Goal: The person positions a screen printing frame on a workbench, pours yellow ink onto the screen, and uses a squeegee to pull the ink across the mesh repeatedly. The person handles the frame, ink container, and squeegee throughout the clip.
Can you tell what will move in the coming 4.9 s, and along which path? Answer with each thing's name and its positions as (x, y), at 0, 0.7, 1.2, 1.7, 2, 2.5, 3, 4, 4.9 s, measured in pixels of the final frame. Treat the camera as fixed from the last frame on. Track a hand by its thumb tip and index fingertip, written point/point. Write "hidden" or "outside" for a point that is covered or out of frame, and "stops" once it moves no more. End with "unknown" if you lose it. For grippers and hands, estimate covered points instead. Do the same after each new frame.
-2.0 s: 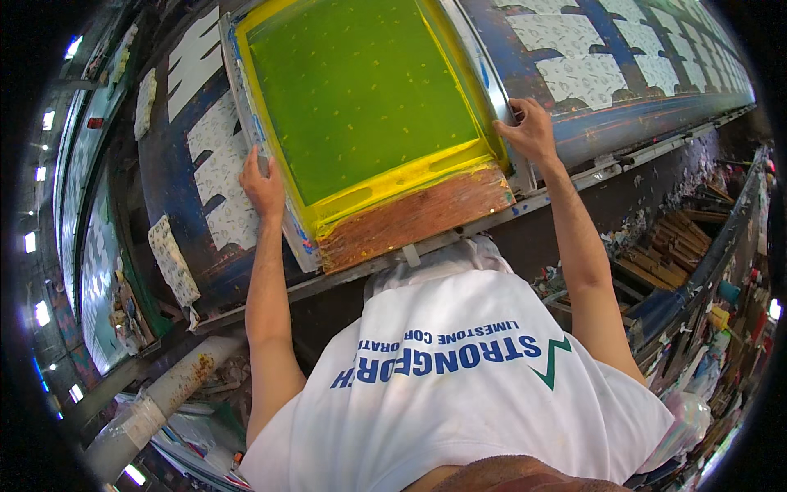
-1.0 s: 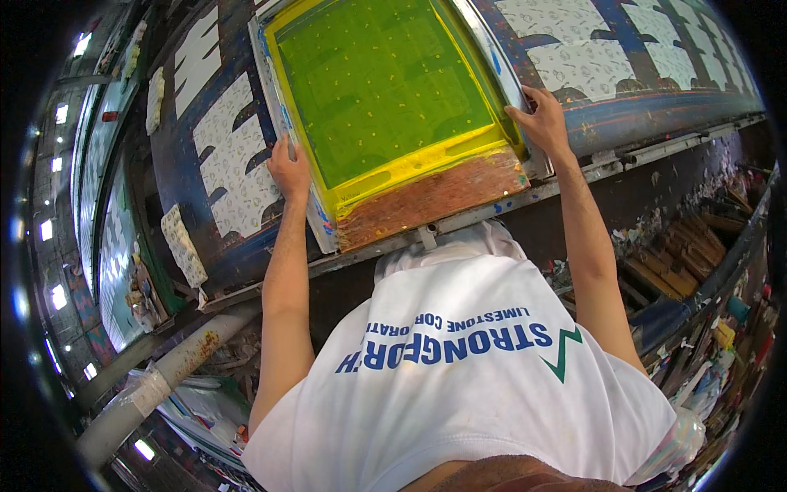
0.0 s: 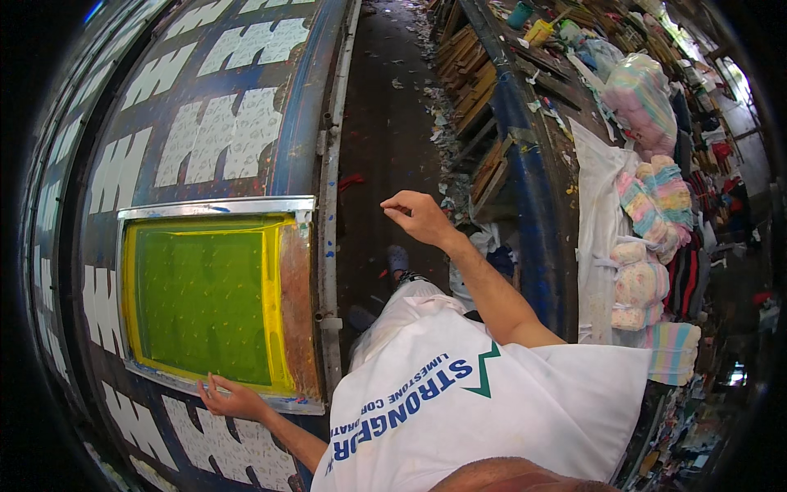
screen printing frame with green mesh: (209, 301) (223, 309) stops
yellow ink cup: (539, 32) (539, 32) (539, 32) (539, 32) (539, 36) (548, 24) (502, 10) (332, 155) (323, 430)
long ink stirring stick: hidden (553, 23) (553, 23) (553, 23) (556, 22) (559, 15) outside (295, 106) (256, 472)
left hand: (213, 378)/(210, 377) (386, 161)/(383, 160) (484, 86)/(484, 85) (513, 36)/(513, 27) (533, 46)/(538, 33) (545, 36)/(546, 22) (504, 27)/(489, 10) (371, 171)/(302, 171) (346, 402)/(310, 433)
right hand: (389, 213)/(386, 207) (467, 117)/(464, 113) (536, 114)/(533, 114) (559, 80)/(554, 83) (552, 62)/(550, 64) (558, 75)/(555, 77) (546, 82)/(542, 85) (379, 129)/(376, 134) (317, 268)/(295, 287)

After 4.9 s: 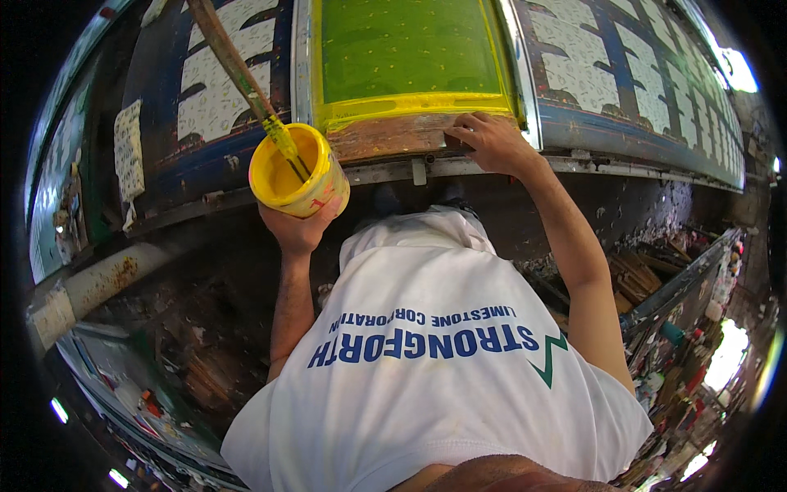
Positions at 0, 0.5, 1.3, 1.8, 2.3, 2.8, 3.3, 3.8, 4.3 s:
wooden squeegee: (418, 133) (416, 132) (418, 100) (421, 112) (422, 137) (419, 144) (412, 138) stops
yellow ink cup: (300, 173) (294, 182) (273, 156) (249, 139) (259, 99) (334, 52) (418, 64) (444, 64) (462, 70)
long ink stirring stick: (242, 80) (232, 106) (199, 72) (187, 68) (240, 34) (354, 4) (510, 42) (592, 79) (604, 98)
left hand: (337, 199)/(284, 155) (335, 202)/(270, 169) (312, 172)/(251, 147) (286, 154)/(230, 131) (298, 122)/(241, 90) (353, 89)/(315, 46) (405, 92)/(398, 35) (416, 84)/(427, 34) (428, 89)/(454, 43)
right hand: (469, 152)/(448, 129) (464, 154)/(445, 130) (449, 106)/(445, 91) (460, 114)/(456, 104) (471, 143)/(448, 123) (466, 154)/(443, 130) (499, 65)/(501, 53) (525, 76)/(516, 63) (568, 92)/(556, 78)

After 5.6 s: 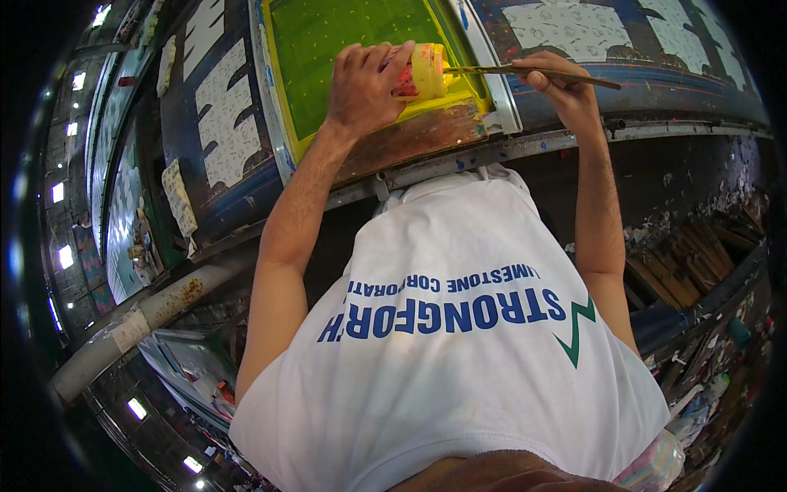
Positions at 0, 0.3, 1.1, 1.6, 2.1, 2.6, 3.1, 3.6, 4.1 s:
yellow ink cup: (418, 71) (422, 66) (357, 94) (310, 127) (279, 143) (318, 116) (381, 74) (361, 78) (298, 112)
long ink stirring stick: (529, 71) (533, 70) (453, 80) (379, 95) (331, 106) (399, 81) (499, 71) (500, 62) (441, 52)
left hand: (394, 92)/(413, 47) (397, 85)/(417, 40) (337, 115)/(343, 70) (300, 149)/(288, 108) (277, 164)/(257, 130) (308, 136)/(299, 95) (370, 95)/(363, 45) (358, 102)/(343, 52) (304, 136)/(275, 97)
right hand: (525, 77)/(516, 63) (529, 78)/(519, 62) (448, 89)/(438, 77) (369, 107)/(364, 96) (322, 118)/(321, 105) (394, 89)/(391, 77) (509, 78)/(504, 60) (539, 60)/(537, 48) (470, 45)/(470, 31)

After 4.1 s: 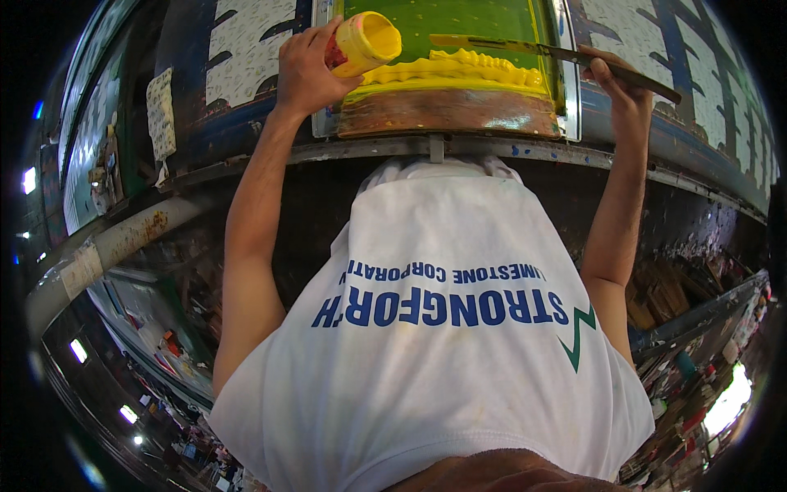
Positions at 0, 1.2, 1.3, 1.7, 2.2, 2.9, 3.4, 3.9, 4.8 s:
yellow ink cup: (363, 44) (362, 59) (369, 57) (398, 50) (342, 66) (352, 43) (344, 28) (354, 33) (381, 11)
long ink stirring stick: (556, 53) (526, 46) (529, 46) (540, 48) (517, 38) (496, 18) (488, 22) outside outside
left hand: (355, 73)/(346, 17) (338, 81)/(352, 28) (346, 81)/(358, 26) (374, 73)/(388, 18) (326, 91)/(323, 42) (351, 70)/(322, 21) (342, 50)/(322, 7) (356, 61)/(325, 9) (381, 55)/outside
right hand: (589, 63)/(587, 49) (539, 54)/(533, 36) (540, 54)/(535, 37) (549, 58)/(546, 41) (527, 44)/(522, 29) (485, 32)/(477, 11) (483, 35)/(476, 13) (359, 10)/outside (592, 26)/(590, 1)

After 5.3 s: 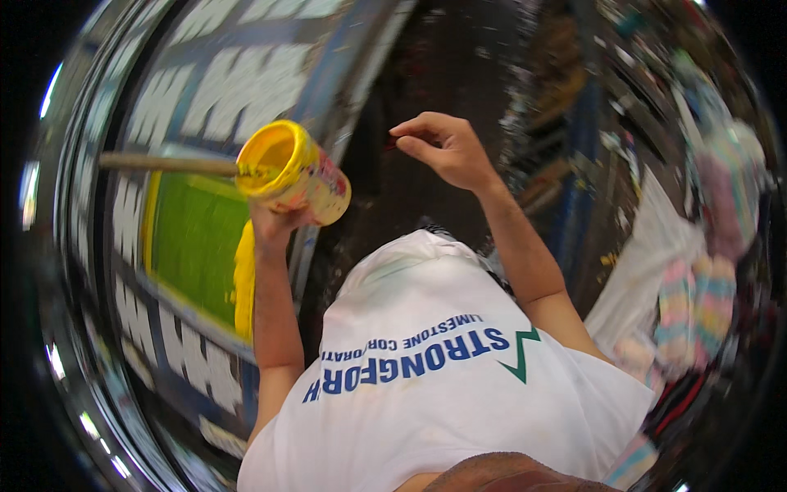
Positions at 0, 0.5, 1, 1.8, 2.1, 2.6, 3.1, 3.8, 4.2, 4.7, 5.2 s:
screen printing frame with green mesh: (200, 252) (200, 252) (200, 252) (200, 252) (200, 252) (200, 252) (200, 252) (200, 252) (227, 243) stops
wooden squeegee: (271, 283) (271, 283) (271, 283) (271, 283) (271, 283) (271, 283) (271, 283) (270, 284) (275, 275) (264, 264) (253, 259)
yellow ink cup: (293, 173) (506, 130) (592, 69) (638, 45) (633, 49) (638, 44) (638, 44) hidden hidden hidden hidden
long ink stirring stick: (178, 165) (486, 39) outside (638, 24) (635, 28) hidden hidden hidden hidden hidden hidden
left hand: (310, 212)/(290, 162) (499, 161)/(507, 126) (591, 91)/(591, 66) (639, 57)/(635, 34) (631, 56)/(625, 29) outside/(596, 7) (479, 101)/(481, 117) (212, 310)/(214, 308) (213, 315)/(206, 318) stops
right hand: (402, 145)/(397, 136) (571, 196)/(569, 190) (599, 185)/(598, 181) (630, 126)/(629, 125) (625, 128)/(624, 127) (593, 113)/(589, 111) (476, 139)/(470, 136) (288, 260)/(272, 258) (277, 270)/(263, 279) (258, 261)/(249, 265) (245, 259)/(240, 264)

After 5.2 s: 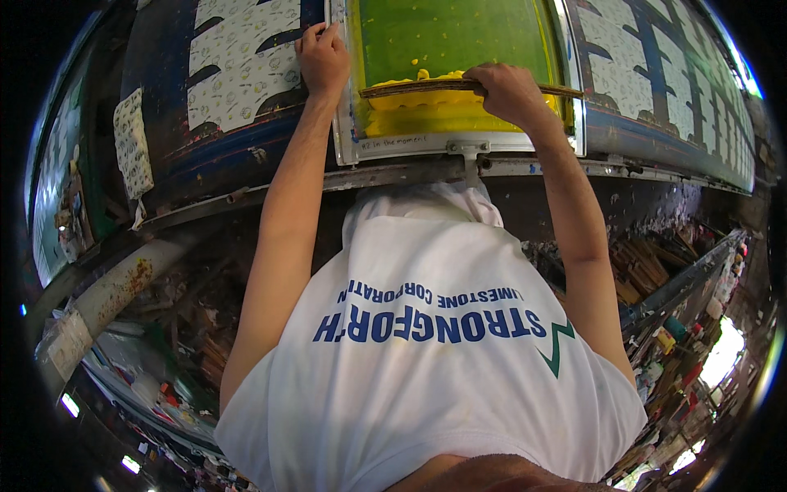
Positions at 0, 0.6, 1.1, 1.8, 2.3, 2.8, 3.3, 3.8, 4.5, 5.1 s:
screen printing frame with green mesh: (455, 37) (445, 17) (443, 22) (444, 40) (454, 43) (458, 41) (443, 47) (432, 47) (439, 33) (460, 18)
wooden squeegee: (471, 87) (466, 14) outside outside (471, 92) (474, 106) (491, 117) (516, 135) (485, 136) (516, 130)
left hand: (335, 34)/(338, 23) (334, 44)/(334, 32) (338, 51)/(336, 36) (339, 47)/(336, 33) (345, 35)/(342, 24) (351, 35)/(342, 21) (334, 36)/(328, 26) (321, 40)/(317, 29) (331, 43)/(310, 32) (326, 36)/(298, 23)
right hand: (487, 88)/(472, 76) (472, 40)/(467, 26) outside outside (494, 96)/(478, 83) (500, 108)/(486, 95) (488, 123)/(480, 112) (489, 152)/(474, 135) (552, 78)/(568, 69) (579, 76)/(590, 63)

